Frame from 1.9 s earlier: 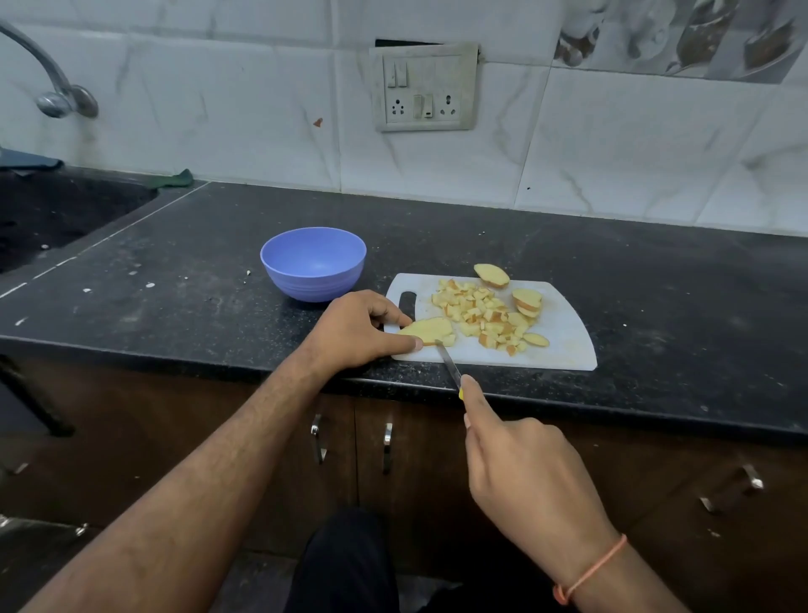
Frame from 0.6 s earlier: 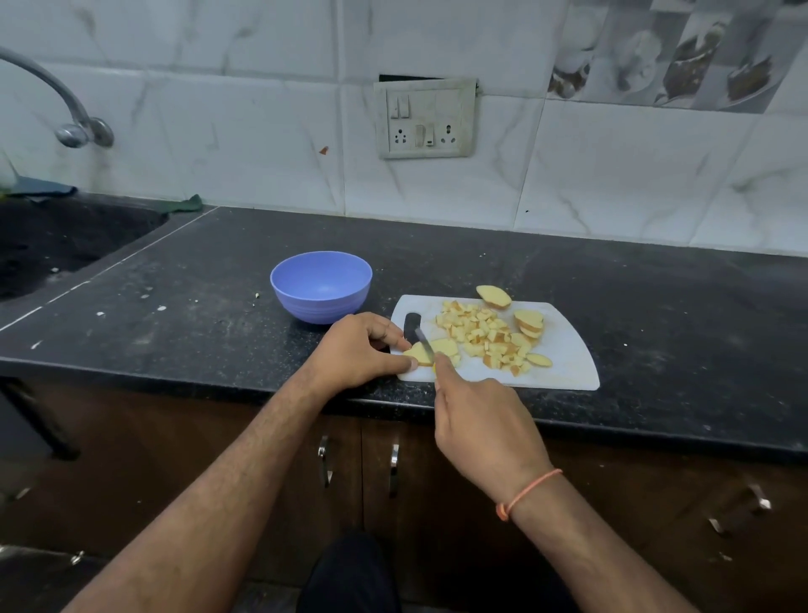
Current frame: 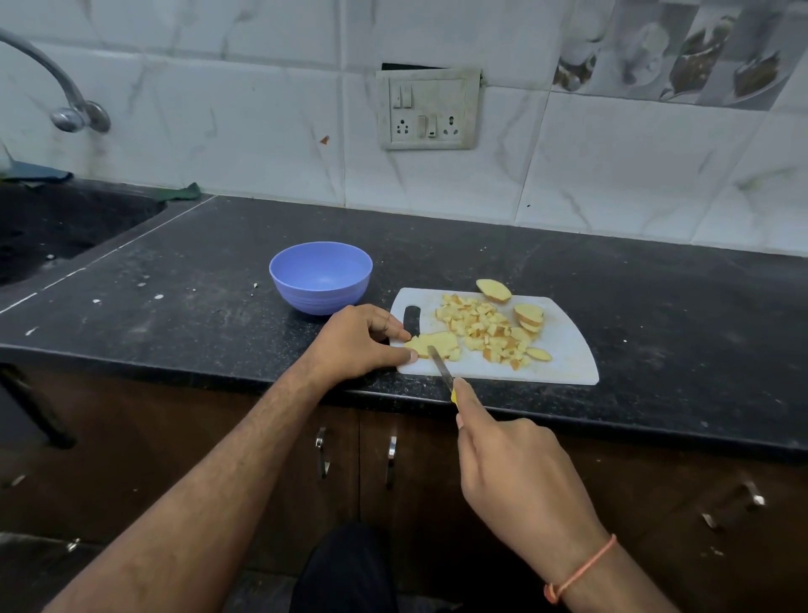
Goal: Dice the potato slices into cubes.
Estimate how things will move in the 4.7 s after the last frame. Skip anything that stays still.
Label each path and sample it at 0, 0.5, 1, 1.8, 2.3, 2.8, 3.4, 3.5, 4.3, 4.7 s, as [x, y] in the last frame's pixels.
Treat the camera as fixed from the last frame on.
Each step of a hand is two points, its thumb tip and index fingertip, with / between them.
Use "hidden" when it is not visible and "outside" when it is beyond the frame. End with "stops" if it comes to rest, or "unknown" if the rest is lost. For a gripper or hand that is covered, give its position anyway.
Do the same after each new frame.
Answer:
yellow-handled knife: [451, 386] [426, 353] [438, 375] [530, 317] [539, 315] [540, 314] [540, 313] [540, 314] [543, 312] [547, 309]
potato slice cut into strips: [433, 345] [432, 344] [436, 346] [446, 343] [460, 344] hidden hidden hidden hidden hidden
left hand: [414, 358]/[410, 340] [404, 353]/[405, 341] [409, 354]/[408, 344] [416, 341]/[423, 327] [451, 326]/[422, 333] [416, 340]/[419, 343] [460, 337]/[467, 333] [458, 358]/[466, 349] [467, 286]/[483, 282] [467, 326]/[478, 317]
right hand: [460, 419]/[456, 360] [433, 386]/[431, 336] [451, 412]/[446, 356] [559, 330]/[541, 307] [569, 325]/[551, 305] [568, 326]/[552, 305] [570, 326]/[554, 305] [569, 326]/[554, 304] [571, 324]/[555, 303] [577, 322]/[560, 301]

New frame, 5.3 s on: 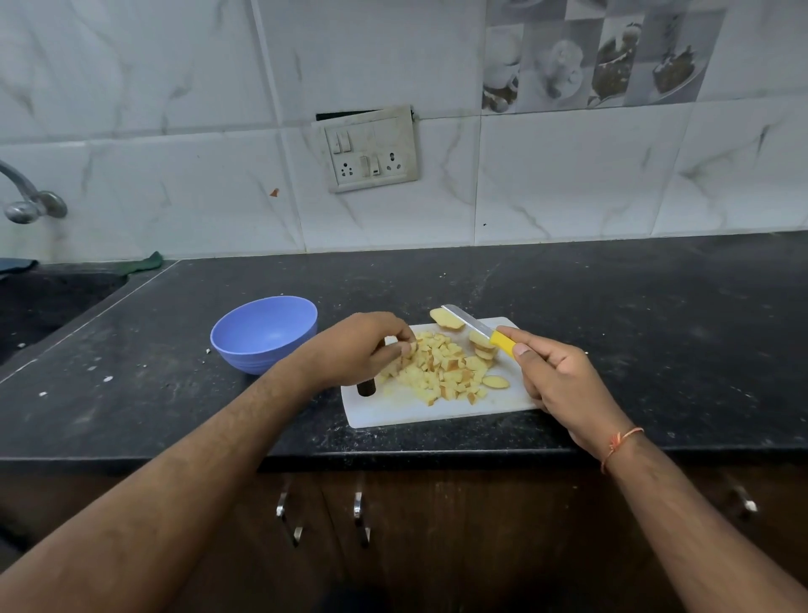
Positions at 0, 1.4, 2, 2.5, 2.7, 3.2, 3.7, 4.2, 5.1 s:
yellow-handled knife: [492, 336] [446, 417] [408, 431] [411, 450] [423, 434] [448, 377] [497, 319] [504, 316] [507, 313]
left hand: [407, 345]/[412, 345] [364, 381]/[371, 373] [379, 400]/[374, 379] [378, 399]/[379, 389] [374, 399]/[379, 388] [370, 404]/[377, 385] [392, 383]/[397, 372] [431, 303]/[434, 297] [448, 315]/[454, 311]
right hand: [523, 346]/[506, 326] [472, 449]/[455, 407] [419, 481]/[414, 436] [424, 501]/[416, 441] [433, 489]/[428, 436] [462, 415]/[448, 366] [514, 331]/[503, 314] [526, 327]/[512, 310] [528, 324]/[516, 306]

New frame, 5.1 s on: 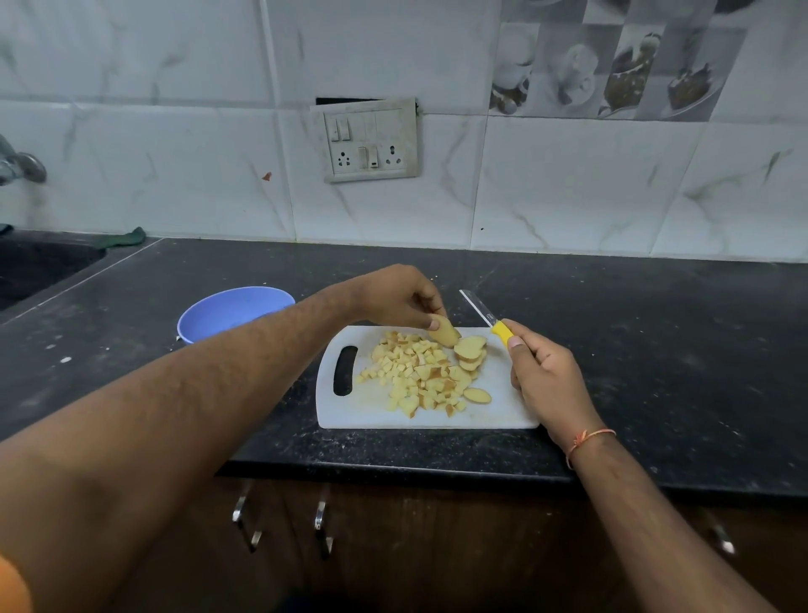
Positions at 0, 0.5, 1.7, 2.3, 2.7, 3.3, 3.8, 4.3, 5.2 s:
yellow-handled knife: [495, 325] [493, 326] [412, 391] [406, 404] [396, 396] [443, 437] [385, 397] [367, 393] [363, 400]
stacked oval potato slices: [443, 330] [373, 285] [338, 314] [361, 394] [368, 392] stops
left hand: [434, 322]/[440, 318] [364, 289]/[363, 285] [326, 320]/[328, 321] [370, 425]/[374, 370] [346, 407]/[366, 368] [356, 407]/[361, 368] [358, 405]/[362, 368] [363, 407]/[363, 370] [355, 402]/[355, 381]
right hand: [516, 339]/[505, 319] [511, 341]/[501, 320] [433, 437]/[423, 392] [421, 419]/[412, 378] [410, 409]/[400, 372] [469, 470]/[455, 421] [392, 403]/[387, 374] [370, 409]/[375, 404] [363, 408]/[365, 390]

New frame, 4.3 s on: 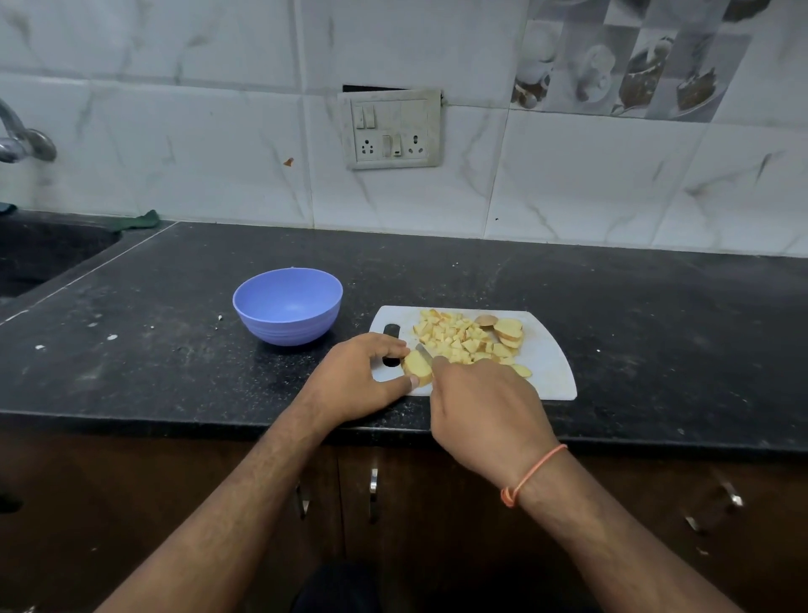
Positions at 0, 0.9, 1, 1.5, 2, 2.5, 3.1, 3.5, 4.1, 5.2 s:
yellow-handled knife: [433, 363] [432, 369] [429, 369] [438, 400] [431, 375] [426, 394] [484, 411] [484, 403] [454, 380] [421, 368]
left hand: [415, 379]/[410, 347] [407, 376]/[404, 357] [406, 377]/[403, 357] [408, 377]/[403, 359] [408, 377]/[403, 347] [407, 378]/[401, 345] [439, 363]/[405, 337] [429, 371]/[427, 352] [409, 379]/[404, 355] [403, 378]/[400, 356]
right hand: [439, 377]/[438, 374] [437, 374]/[430, 360] [433, 374]/[426, 357] [443, 428]/[436, 374] [435, 383]/[430, 351] [437, 430]/[429, 366] [495, 437]/[484, 383] [495, 428]/[485, 376] [460, 401]/[455, 354] [425, 399]/[426, 348]

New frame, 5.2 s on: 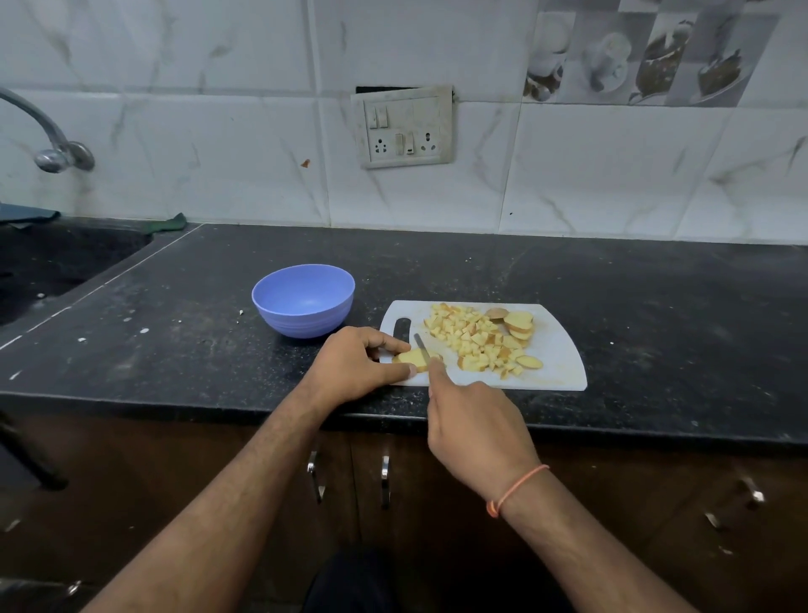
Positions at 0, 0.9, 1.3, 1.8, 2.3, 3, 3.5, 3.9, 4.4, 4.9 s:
yellow-handled knife: [428, 359] [419, 363] [437, 407] [413, 371] [423, 381] [432, 397] [503, 322] [516, 315] [526, 309] [534, 305]
stacked oval potato slices: [414, 361] [419, 369] [418, 370] [416, 366] [415, 368] [432, 361] [432, 361] [450, 347] hidden hidden
left hand: [413, 369]/[410, 349] [408, 369]/[401, 355] [408, 369]/[402, 353] [397, 366]/[395, 355] [397, 366]/[393, 353] [393, 367]/[390, 347] [418, 364]/[416, 342] [456, 359]/[445, 335] [446, 325]/[458, 323] [472, 346]/[483, 331]
right hand: [431, 388]/[433, 340] [426, 394]/[426, 348] [445, 437]/[440, 384] [424, 413]/[419, 356] [429, 415]/[426, 361] [446, 422]/[434, 371] [528, 334]/[510, 310] [547, 324]/[528, 308] [556, 320]/[537, 303] [562, 317]/[545, 301]

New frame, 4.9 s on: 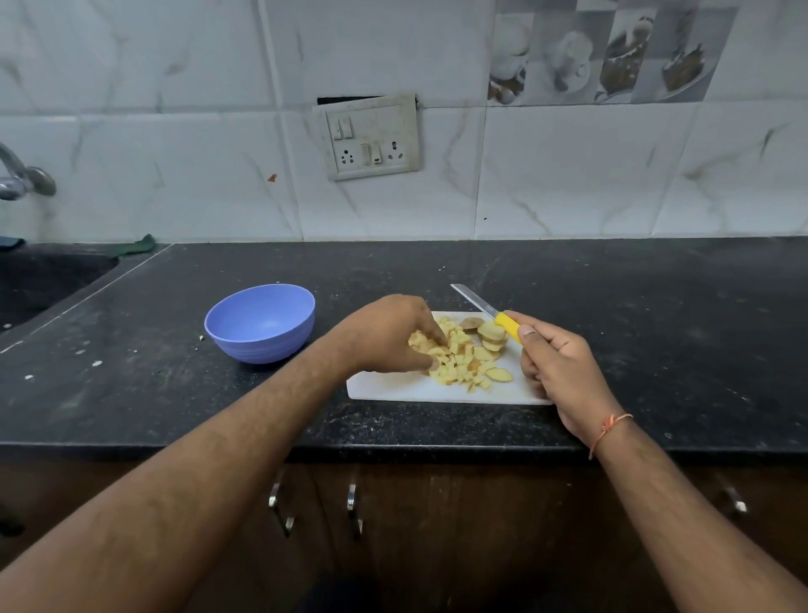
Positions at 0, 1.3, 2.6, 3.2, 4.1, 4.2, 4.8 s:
yellow-handled knife: [497, 317] [495, 318] [507, 312] [518, 305] [506, 310] [508, 306] [423, 374]
potato end slice with skin: [471, 324] [471, 324] [471, 324] [475, 324] [401, 361] [393, 368] [391, 371]
left hand: [436, 363]/[448, 346] [401, 323]/[405, 327] [452, 322]/[456, 305] [474, 329]/[479, 316] [397, 340]/[401, 348] [388, 352]/[394, 356] [386, 387]/[384, 357]
right hand: [526, 328]/[509, 312] [525, 329]/[507, 312] [536, 323]/[517, 308] [546, 320]/[529, 304] [531, 324]/[517, 305] [532, 323]/[520, 299] [440, 377]/[441, 381]

